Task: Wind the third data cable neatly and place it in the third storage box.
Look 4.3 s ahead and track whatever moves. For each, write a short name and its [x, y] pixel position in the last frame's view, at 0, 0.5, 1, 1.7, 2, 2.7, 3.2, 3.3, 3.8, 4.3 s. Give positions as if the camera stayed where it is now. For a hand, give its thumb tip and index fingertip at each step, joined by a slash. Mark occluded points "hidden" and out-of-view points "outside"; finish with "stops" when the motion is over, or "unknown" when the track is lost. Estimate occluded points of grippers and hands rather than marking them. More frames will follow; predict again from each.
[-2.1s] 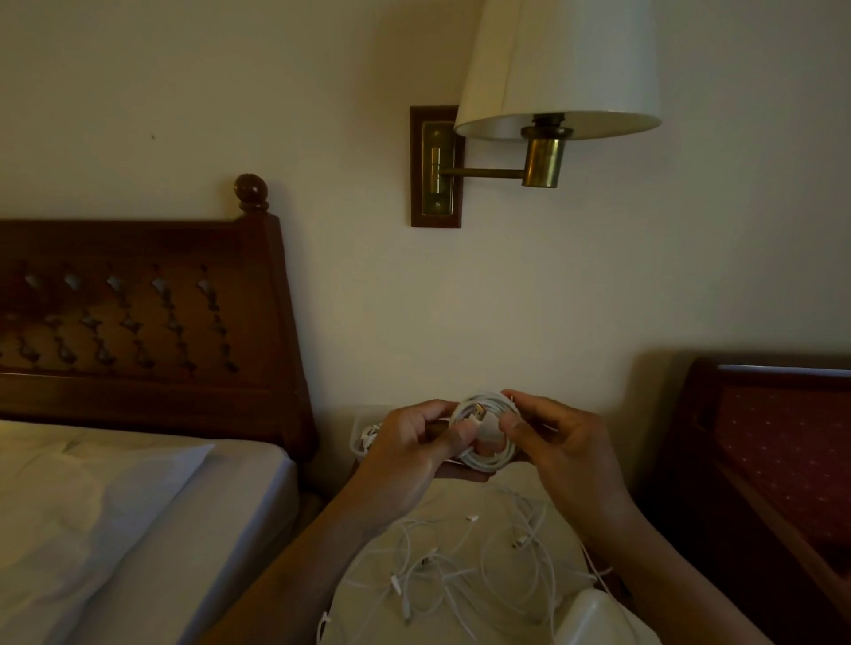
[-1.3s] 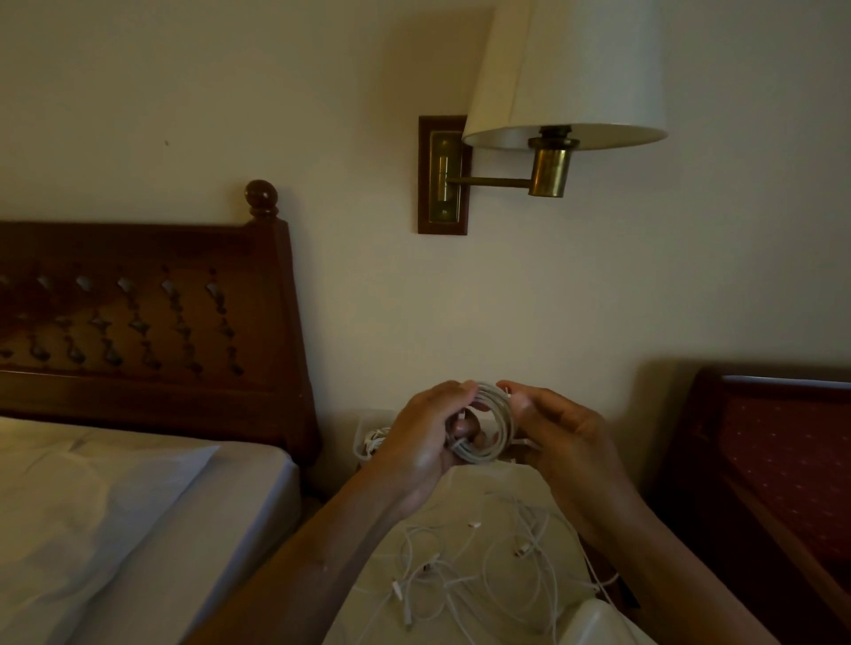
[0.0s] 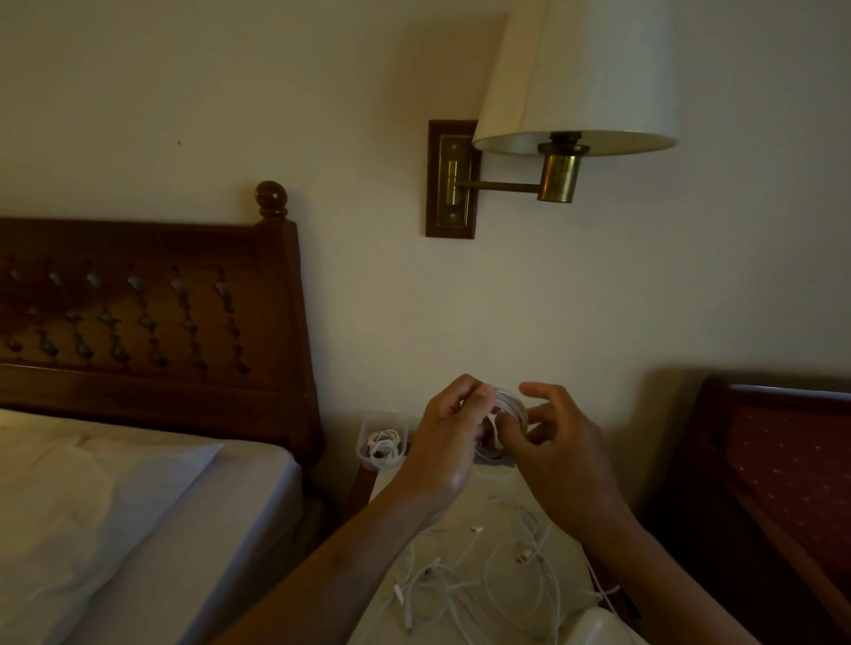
white data cable: [503, 420] [499, 446] [500, 448] [518, 470] [505, 457] [493, 460] [486, 460] [489, 464] [487, 451] [497, 437]
left hand: [485, 392]/[489, 417] [488, 404]/[501, 441] [493, 402]/[478, 438] [516, 416]/[496, 455] [497, 410]/[478, 449] [470, 410]/[485, 456] [473, 456]/[486, 455] [474, 461]/[489, 462] [479, 437]/[470, 424] [487, 422]/[473, 416]
right hand: [497, 416]/[519, 384] [495, 440]/[478, 447] [499, 450]/[478, 449] [520, 487]/[490, 470] [524, 467]/[500, 451] [514, 450]/[511, 436] [509, 455]/[509, 437] [512, 457]/[505, 445] [503, 444]/[496, 432] [512, 431]/[507, 418]

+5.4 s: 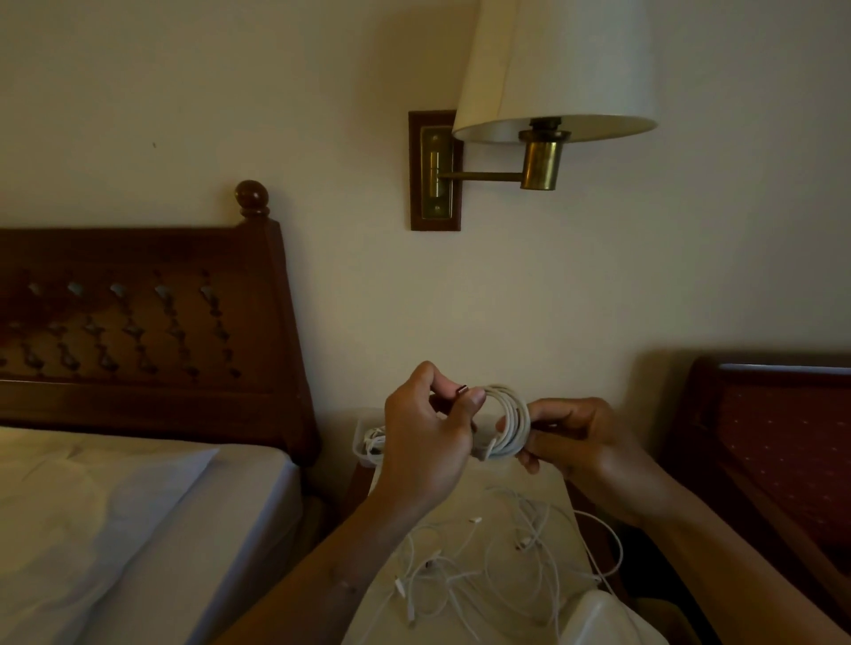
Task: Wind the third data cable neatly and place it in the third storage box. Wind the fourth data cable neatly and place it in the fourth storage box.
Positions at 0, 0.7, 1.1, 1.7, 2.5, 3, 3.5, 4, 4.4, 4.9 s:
white data cable: [501, 422] [496, 389] [491, 407] [468, 467] [435, 412] [430, 441] [427, 442] [427, 442] [428, 440] [440, 439]
left hand: [477, 387]/[456, 402] [449, 375]/[448, 387] [442, 397]/[440, 412] [451, 445]/[442, 455] [402, 517]/[404, 505] stops
right hand: [518, 433]/[499, 427] [536, 402]/[523, 405] [536, 419]/[522, 415] [483, 466]/[480, 473] [452, 411]/[453, 419] [446, 445]/[443, 447] [440, 446]/[436, 447] [438, 444]/[437, 446] [440, 448]/[439, 448] [460, 488]/[452, 483]

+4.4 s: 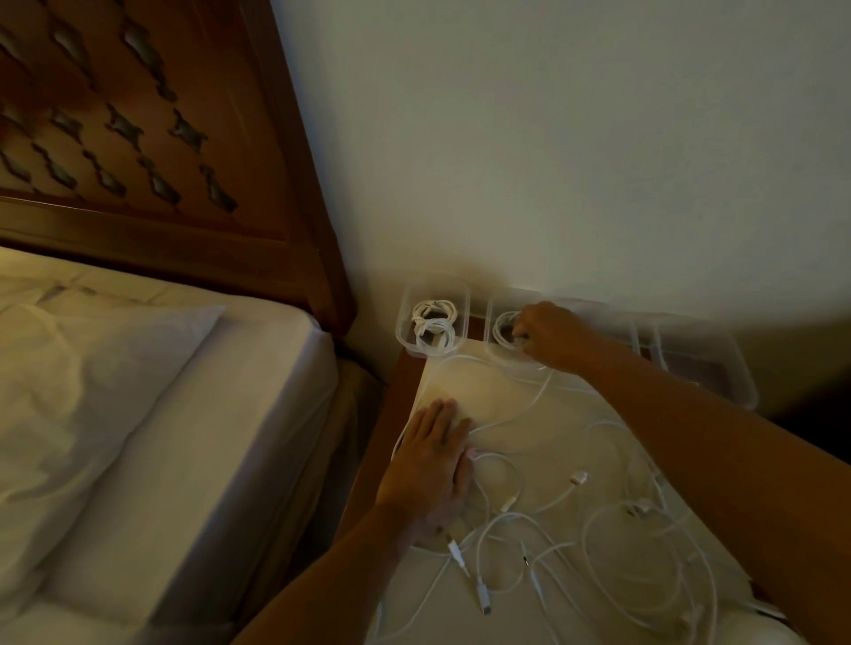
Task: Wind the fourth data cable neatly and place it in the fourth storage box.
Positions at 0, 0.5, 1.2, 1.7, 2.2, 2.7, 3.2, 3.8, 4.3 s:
white data cable: [505, 330] [527, 334] stops
left hand: [471, 450]/[469, 419] [474, 449]/[468, 423] [599, 460]/[604, 445] [579, 537]/[584, 572] [700, 358]/[713, 434] [620, 369]/[668, 406] [565, 403]/[647, 430] unknown
right hand: [523, 343]/[520, 340] [552, 412]/[538, 400] [819, 324]/[777, 333] outside [816, 453]/[745, 364] [752, 443]/[774, 352] [610, 473]/[617, 535] [635, 423]/[626, 475] outside

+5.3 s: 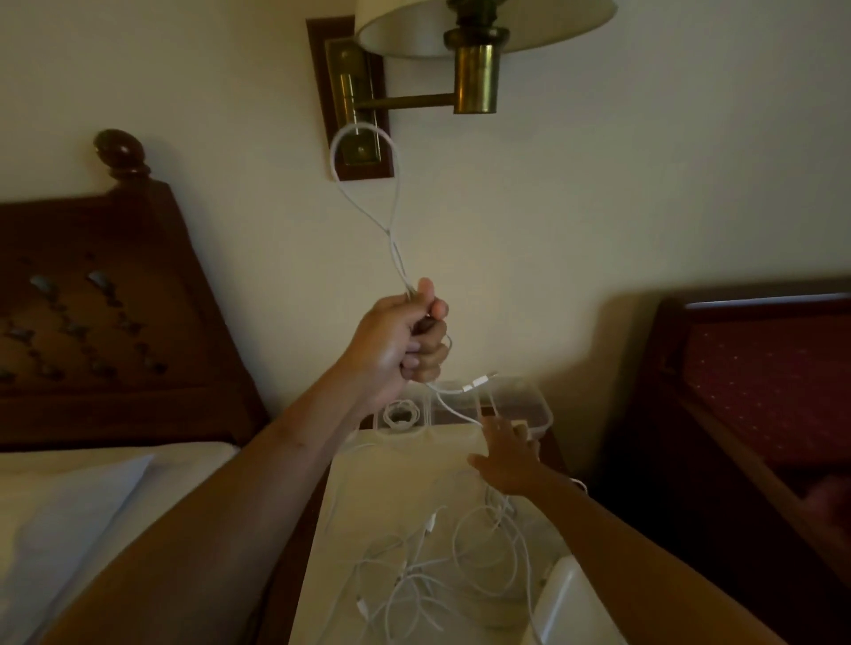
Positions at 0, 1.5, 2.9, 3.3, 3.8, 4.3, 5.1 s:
white data cable: [396, 259] [378, 275] [435, 417] [407, 385] [415, 411] [413, 448] [393, 426]
left hand: [432, 281]/[439, 320] [397, 311]/[406, 312] [427, 429]/[430, 453] [385, 381]/[385, 399] [386, 408]/[383, 443] [366, 476]/[377, 468] [310, 364]/[311, 381]
right hand: [476, 457]/[482, 425] [455, 443]/[447, 446] [443, 421]/[447, 437] [475, 447]/[462, 458] [450, 447]/[441, 404] [484, 448]/[473, 433] [481, 532]/[448, 519]

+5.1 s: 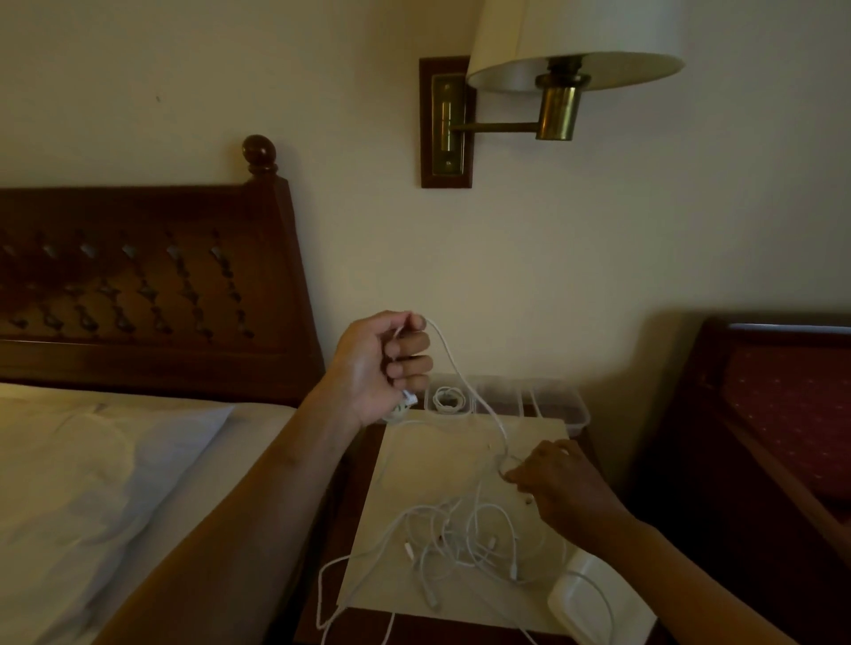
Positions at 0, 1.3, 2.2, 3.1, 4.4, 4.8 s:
white data cable: [465, 382] [470, 377] [468, 367] [488, 352] [489, 338] [486, 317]
left hand: [414, 320]/[418, 330] [473, 335]/[476, 351] [467, 323]/[496, 323] [478, 353]/[495, 374] [470, 328]/[491, 343] [494, 319]/[498, 336]
right hand: [526, 486]/[498, 472] [472, 394]/[474, 407] [478, 385]/[466, 410] [507, 341]/[493, 342] [504, 350]/[486, 348] [488, 391]/[478, 398]

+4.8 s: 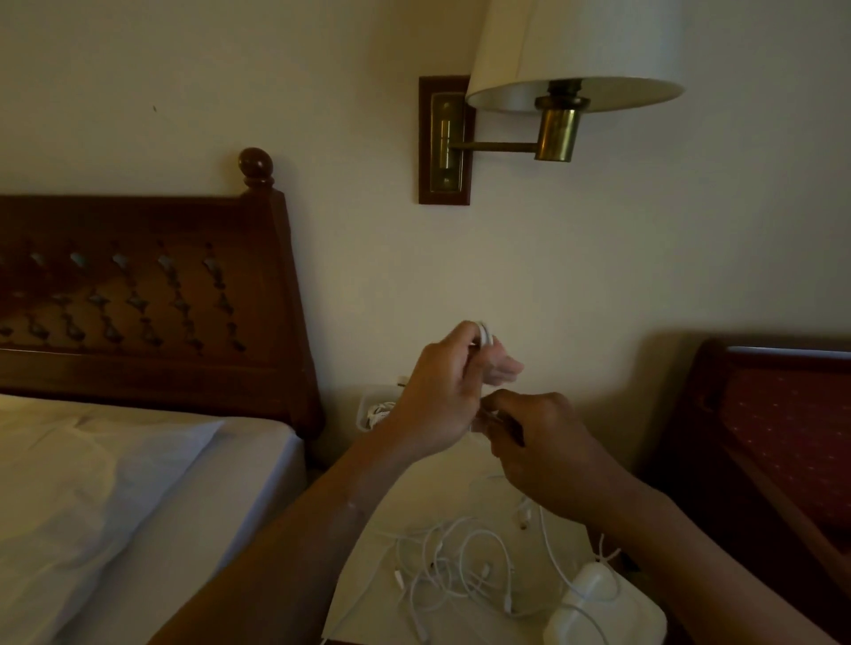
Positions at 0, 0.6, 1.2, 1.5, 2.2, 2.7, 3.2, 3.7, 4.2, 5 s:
white data cable: [483, 340] [490, 377] [486, 388] [490, 400] [495, 400] [497, 410] [485, 363] [487, 385] [498, 399] [484, 396]
left hand: [491, 343]/[495, 360] [478, 379]/[496, 393] [484, 368]/[479, 396] [486, 387]/[504, 419] [500, 384]/[488, 409] [475, 379]/[481, 421] [470, 347]/[491, 368] [456, 370]/[484, 378] [465, 367]/[509, 393] [455, 356]/[448, 388]
right hand: [484, 418]/[473, 424] [521, 376]/[499, 368] [506, 395]/[499, 402] [523, 361]/[507, 361] [495, 422]/[488, 429] [524, 377]/[505, 373] [493, 420]/[466, 414] [514, 381]/[496, 392] [520, 371]/[506, 378] [526, 394]/[496, 387]

